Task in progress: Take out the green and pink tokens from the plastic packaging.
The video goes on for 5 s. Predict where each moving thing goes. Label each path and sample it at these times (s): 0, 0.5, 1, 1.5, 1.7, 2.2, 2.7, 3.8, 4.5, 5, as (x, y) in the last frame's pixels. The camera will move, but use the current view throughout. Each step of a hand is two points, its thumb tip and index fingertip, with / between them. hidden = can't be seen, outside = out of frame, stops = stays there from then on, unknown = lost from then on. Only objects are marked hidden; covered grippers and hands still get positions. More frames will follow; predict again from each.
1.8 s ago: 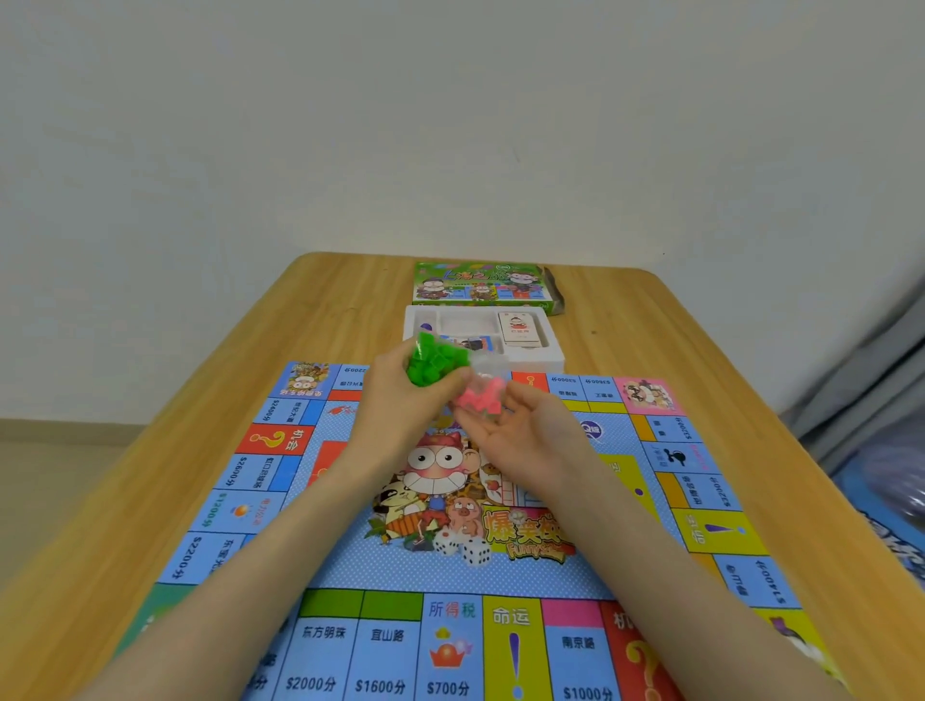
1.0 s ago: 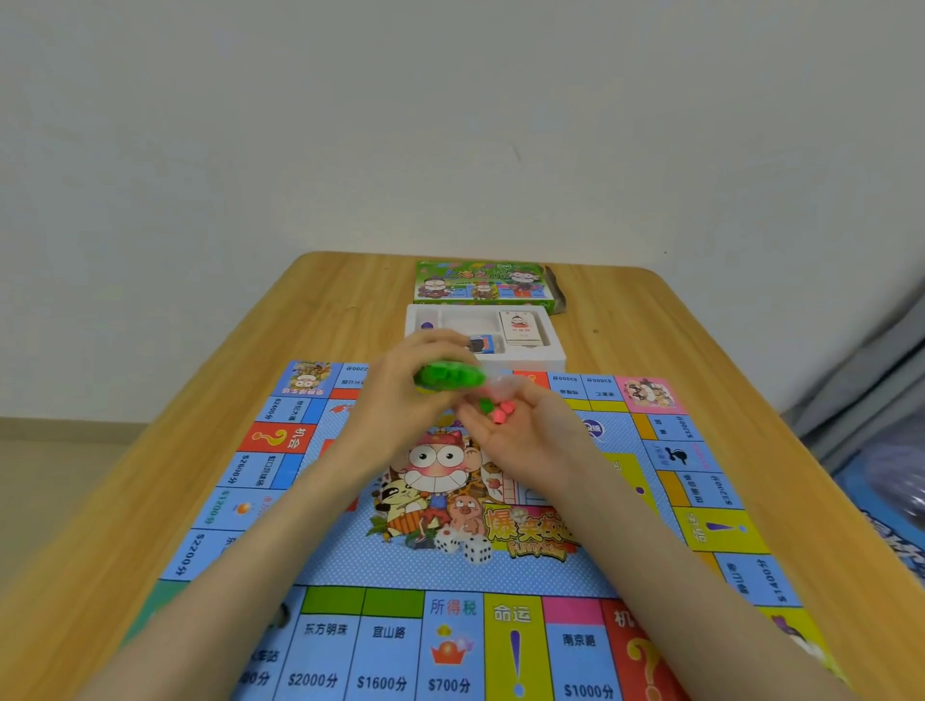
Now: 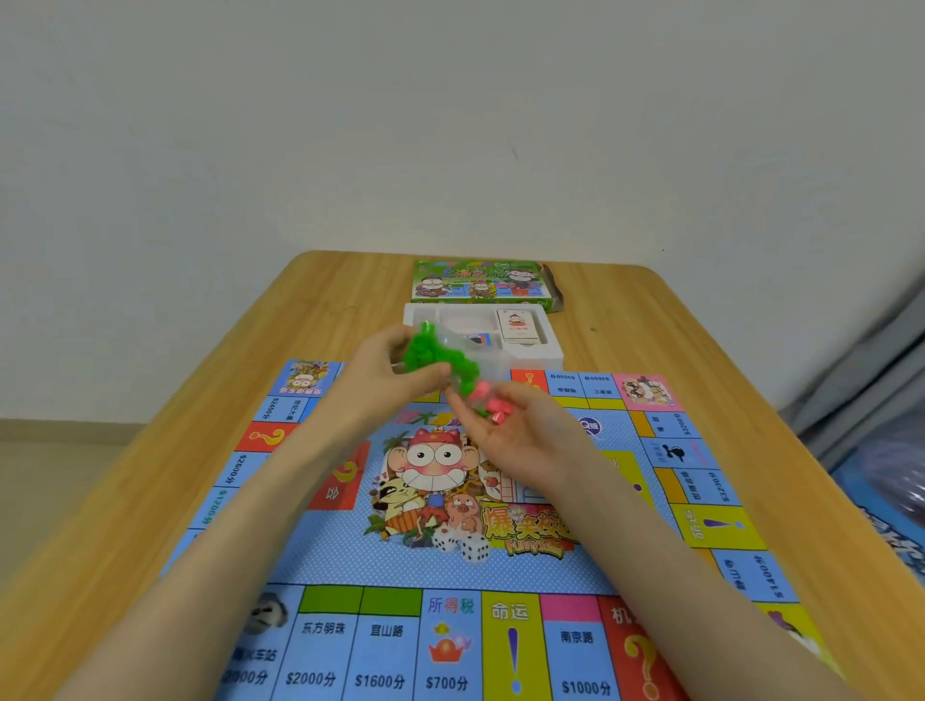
clear plastic bag: (461, 358) (463, 363) (461, 356) (463, 332) (475, 352) (479, 339) (468, 343) (471, 330) (496, 361) (488, 367)
bunch of green tokens: (438, 357) (451, 366) (465, 374) (468, 365) (477, 387) (484, 380) (479, 400) (481, 408) stops
bunch of pink tokens: (491, 403) (494, 414) (490, 416) (497, 411) (495, 411) (490, 416) (494, 420) (493, 420) (489, 423) hidden
left hand: (450, 366)/(448, 345) (424, 345)/(431, 348) (453, 331)/(450, 353) (451, 310)/(463, 328) (468, 337)/(475, 341) (472, 317)/(485, 319) (484, 365)/(479, 366) (498, 369)/(500, 361) (472, 356)/(478, 364) (484, 367)/(478, 371)
right hand: (466, 393)/(470, 371) (499, 374)/(454, 372) (496, 375)/(452, 377) (489, 372)/(453, 370) (487, 376)/(450, 368) (486, 373)/(454, 364) (480, 374)/(451, 367) (481, 365)/(456, 366) (485, 369)/(446, 367) (492, 371)/(460, 370)

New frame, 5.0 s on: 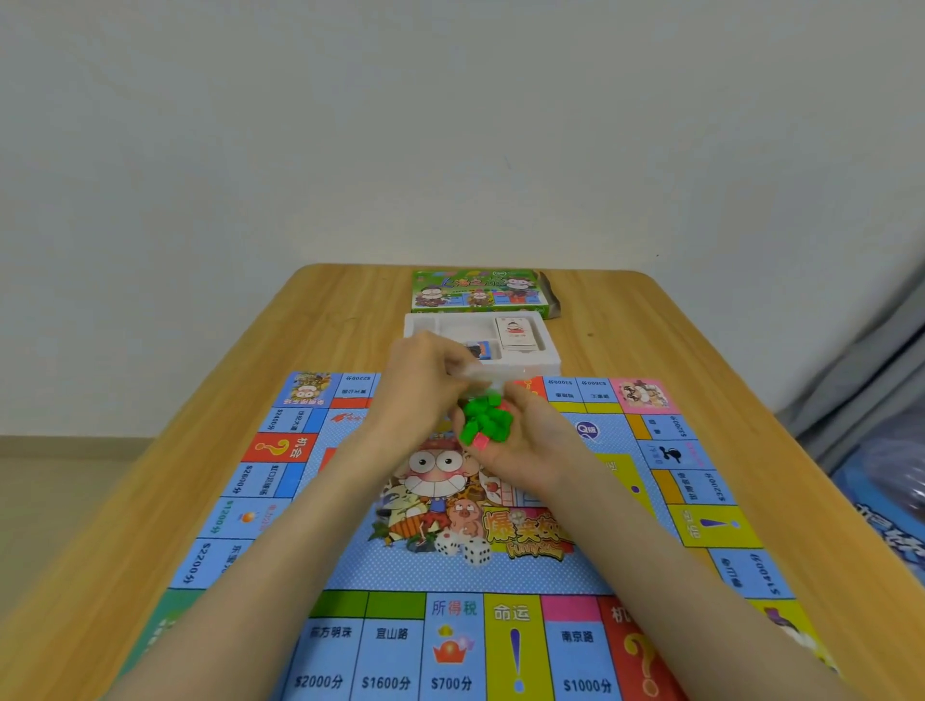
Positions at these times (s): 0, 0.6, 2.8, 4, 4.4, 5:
clear plastic bag: (486, 374) (383, 314) (355, 339) stops
bunch of green tokens: (484, 418) (495, 417) (452, 394) (354, 389) stops
bunch of pink tokens: hidden hidden (454, 402) (361, 389) (368, 393) (367, 394)
small green token: hidden hidden (521, 405) (428, 420) (409, 429) (409, 429)
small green token: hidden (432, 475) (432, 475) (432, 475) (433, 454) (435, 426)
left hand: (482, 374)/(477, 378) (410, 343)/(407, 341) (449, 361)/(463, 343) (345, 354)/(357, 340) (357, 354)/(365, 342) (355, 359)/(364, 346)
right hand: (490, 378)/(459, 378) (489, 377)/(459, 380) (543, 318)/(509, 309) (430, 405)/(419, 403) (408, 464)/(408, 453) (449, 421)/(429, 410)

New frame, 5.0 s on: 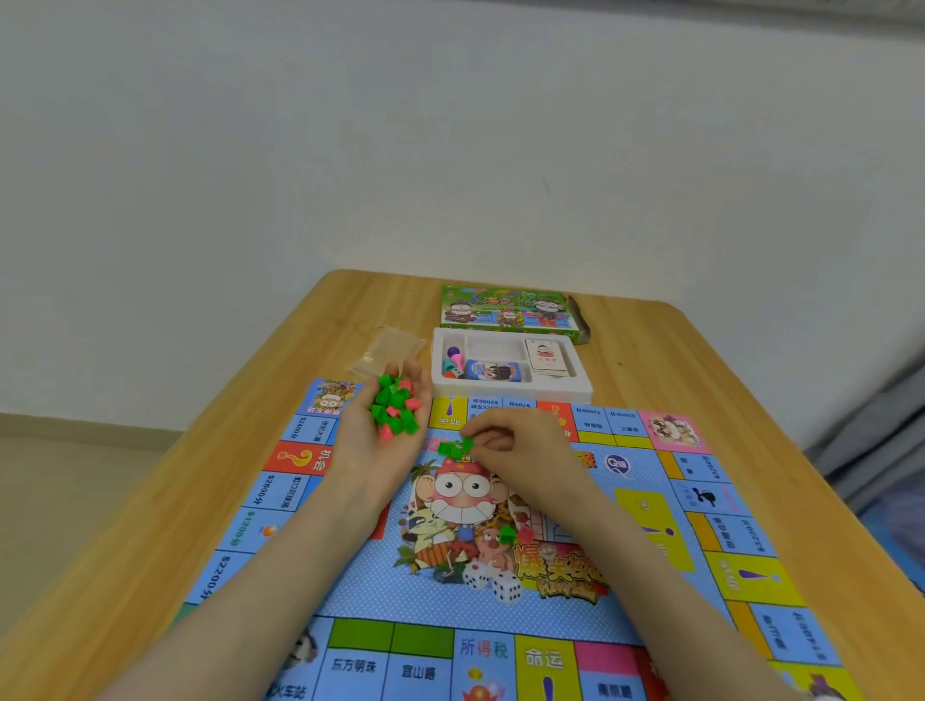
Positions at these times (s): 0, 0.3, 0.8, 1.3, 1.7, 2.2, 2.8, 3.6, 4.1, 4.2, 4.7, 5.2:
bunch of green tokens: (393, 405) (395, 406) (393, 405) (394, 407) (394, 407) (391, 406) (425, 423) (454, 438) (449, 436) (449, 437) (470, 453) (472, 449)
bunch of pink tokens: (399, 409) (399, 410) (399, 410) (398, 411) (398, 412) (396, 409) (428, 428) (451, 445) (446, 441) (445, 442) (460, 460) (463, 456)
small green token: (507, 533) (507, 533) (487, 480) (448, 437) (450, 440) (450, 440) hidden hidden hidden hidden hidden hidden
small pink token: (525, 533) (525, 533) (525, 533) (525, 533) (525, 533) (520, 529) (560, 454) (564, 458) stops
left hand: (389, 371)/(401, 360) (389, 370)/(403, 360) (388, 368)/(402, 359) (389, 369)/(401, 360) (388, 369)/(405, 360) (385, 369)/(403, 358) (429, 386)/(444, 371) (465, 403)/(483, 392) (458, 397)/(477, 384) (457, 399)/(477, 385) (481, 418)/(505, 410) (480, 412)/(501, 407)
right hand: (479, 443)/(459, 430) (474, 458)/(473, 451) (481, 490)/(477, 482) (447, 425)/(439, 419) (474, 404)/(456, 400) (525, 529)/(527, 532) (564, 447)/(557, 446) (512, 412)/(503, 403) (569, 441)/(578, 439) (561, 435)/(567, 444) (492, 438)/(477, 422) (509, 431)/(499, 418)

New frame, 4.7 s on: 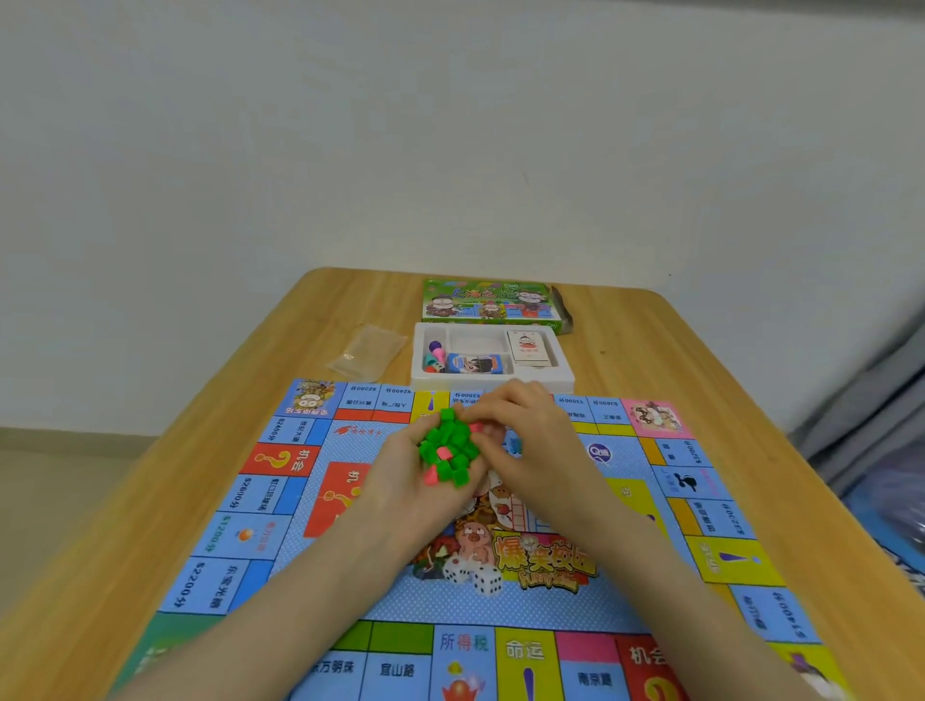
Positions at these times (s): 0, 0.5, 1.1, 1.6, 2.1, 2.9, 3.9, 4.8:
bunch of green tokens: (449, 447) (451, 443) (445, 439) (457, 449) (455, 447) (449, 443) (450, 451) (434, 428)
bunch of pink tokens: (442, 454) (445, 450) (439, 447) (449, 458) (447, 459) (550, 451) stops
left hand: (459, 411)/(483, 402) (459, 405)/(479, 399) (453, 401)/(479, 384) (470, 407)/(493, 397) (470, 407)/(488, 404) (464, 406)/(480, 395) (467, 417)/(486, 416) (444, 393)/(462, 378)
right hand: (470, 430)/(456, 416) (488, 423)/(476, 410) (553, 438)/(557, 441) (491, 415)/(480, 411) (486, 418)/(485, 415) (542, 414)/(536, 404) (441, 461)/(436, 455) (582, 416)/(583, 424)

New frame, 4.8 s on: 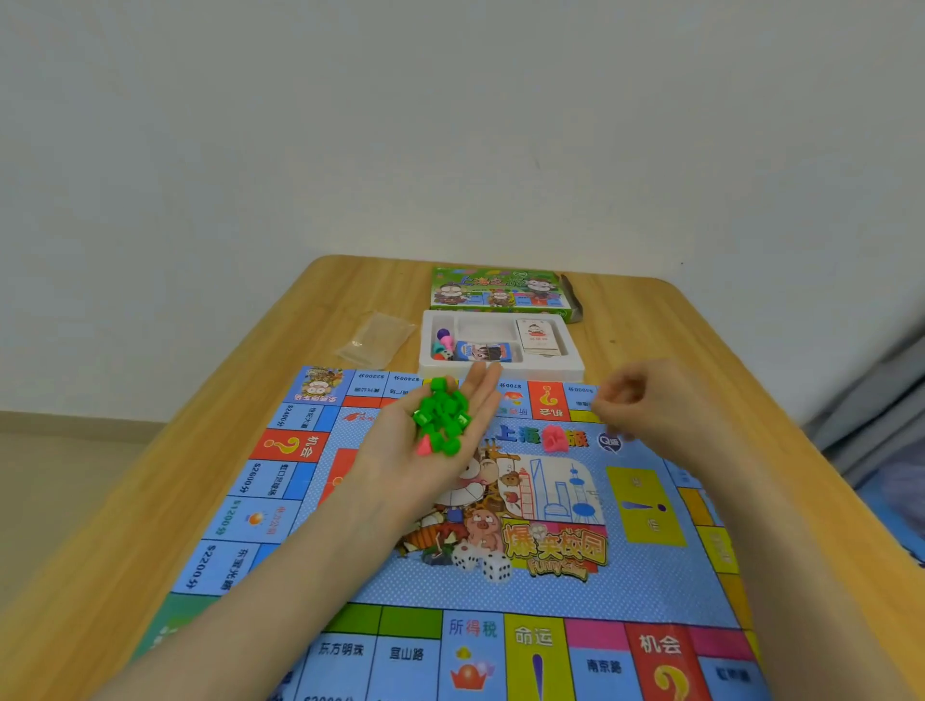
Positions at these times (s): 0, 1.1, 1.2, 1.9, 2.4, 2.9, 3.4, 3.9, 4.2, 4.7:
bunch of green tokens: (442, 415) (447, 421) (447, 421) (421, 409) (400, 404) (409, 408) (412, 403) (411, 405) (426, 422) (438, 438)
left hand: (452, 380)/(471, 364) (460, 396)/(502, 389) (459, 396)/(505, 389) (429, 375)/(441, 357) (411, 368)/(432, 348) (404, 375)/(444, 356) (406, 373)/(451, 356) (413, 375)/(433, 373) (428, 377)/(452, 377) (415, 361)/(463, 390)
right hand: (592, 405)/(592, 413) (428, 451)/(421, 440) (429, 451)/(425, 442) (582, 406)/(579, 404) (567, 425)/(553, 419) (454, 431)/(442, 422) (462, 407)/(444, 410) (415, 435)/(417, 388) (412, 451)/(433, 381) (431, 461)/(445, 407)

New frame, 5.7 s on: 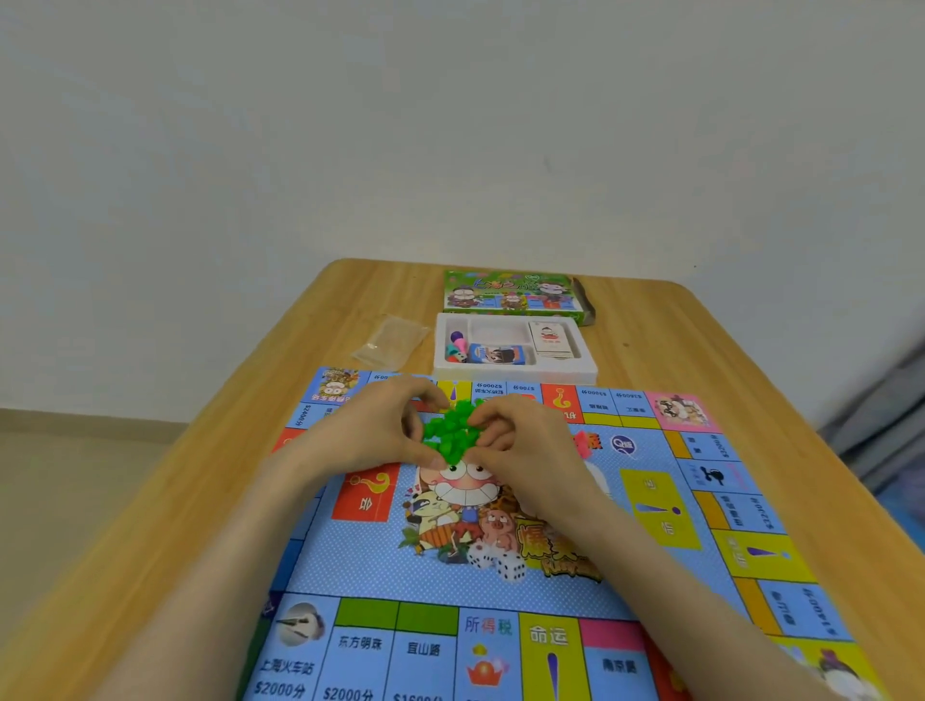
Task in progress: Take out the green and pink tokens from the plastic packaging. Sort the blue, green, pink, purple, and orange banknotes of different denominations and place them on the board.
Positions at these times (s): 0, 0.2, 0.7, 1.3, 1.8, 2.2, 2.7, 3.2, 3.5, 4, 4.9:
stack of blue picture cards: (497, 354) (497, 354) (497, 354) (497, 354) (497, 354) (497, 354) (497, 354) (497, 354) (494, 354) (499, 332) (469, 394)
left hand: (448, 463)/(452, 408) (452, 474)/(454, 389) (443, 450)/(448, 391) (460, 455)/(452, 387) (443, 446)/(442, 391) (429, 438)/(424, 400) (434, 387)/(431, 388) (407, 400)/(427, 407) (406, 385)/(418, 391) (406, 371)/(418, 376) (470, 381)/(475, 405)
right hand: (465, 445)/(465, 416) (451, 462)/(474, 378) (443, 451)/(466, 372) (454, 446)/(466, 397) (467, 428)/(475, 371) (468, 428)/(479, 381) (514, 376)/(513, 350) (502, 350)/(532, 361) (502, 353)/(531, 352) (511, 323)/(526, 324) (469, 415)/(480, 371)

